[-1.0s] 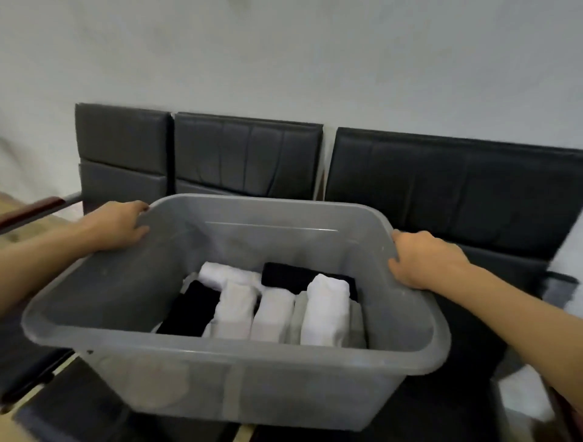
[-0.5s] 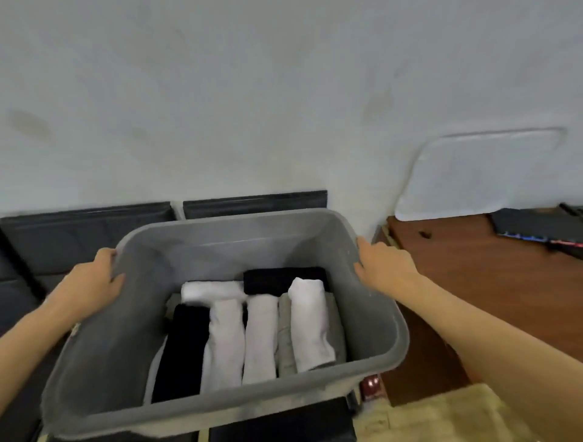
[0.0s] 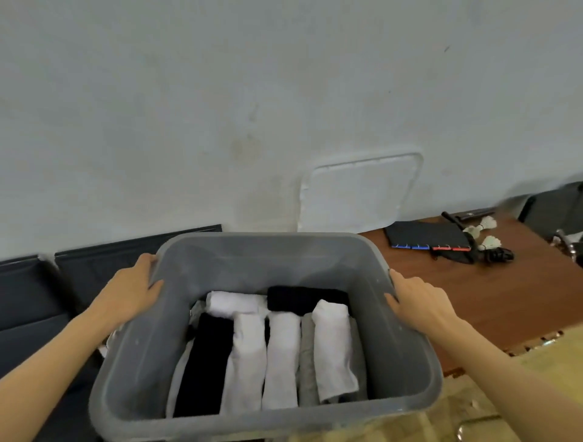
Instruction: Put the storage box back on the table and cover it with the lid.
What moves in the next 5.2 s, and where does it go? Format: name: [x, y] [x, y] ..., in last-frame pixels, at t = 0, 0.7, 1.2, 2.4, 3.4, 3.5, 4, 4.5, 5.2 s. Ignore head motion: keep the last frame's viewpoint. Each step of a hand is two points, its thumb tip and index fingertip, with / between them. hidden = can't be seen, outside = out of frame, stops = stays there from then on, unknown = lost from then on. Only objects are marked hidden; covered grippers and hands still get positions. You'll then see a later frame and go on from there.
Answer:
gray plastic storage box with rolled clothes: [269, 335] [407, 280] [435, 257] [449, 255] [449, 255] [449, 255] [449, 255] hidden hidden
white plastic lid: [357, 194] [357, 194] [357, 194] [367, 191] [404, 220] [402, 228] [405, 253] [412, 260] [414, 258]
left hand: [162, 283]/[153, 261] [301, 260]/[288, 248] [334, 258]/[318, 247] [337, 227]/[324, 209] [394, 248]/[395, 224] [401, 266]/[398, 236] [414, 323]/[409, 278] [420, 335]/[417, 290] [417, 334]/[416, 298]
right hand: [386, 289]/[390, 270] [465, 255]/[464, 241] [464, 237]/[461, 222] [390, 166]/[387, 154] [454, 237]/[445, 223] [455, 254]/[445, 237] [472, 292]/[470, 271] [479, 309]/[478, 283] [477, 303]/[475, 286]

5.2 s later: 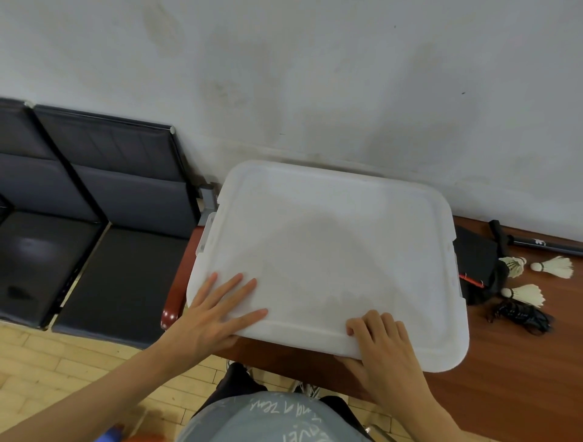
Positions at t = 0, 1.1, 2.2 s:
left hand: [237, 339]/[262, 304] [227, 216]/[206, 204] [222, 215]/[218, 198]
right hand: [339, 356]/[352, 336] [437, 249]/[462, 234] [448, 250]/[463, 249]

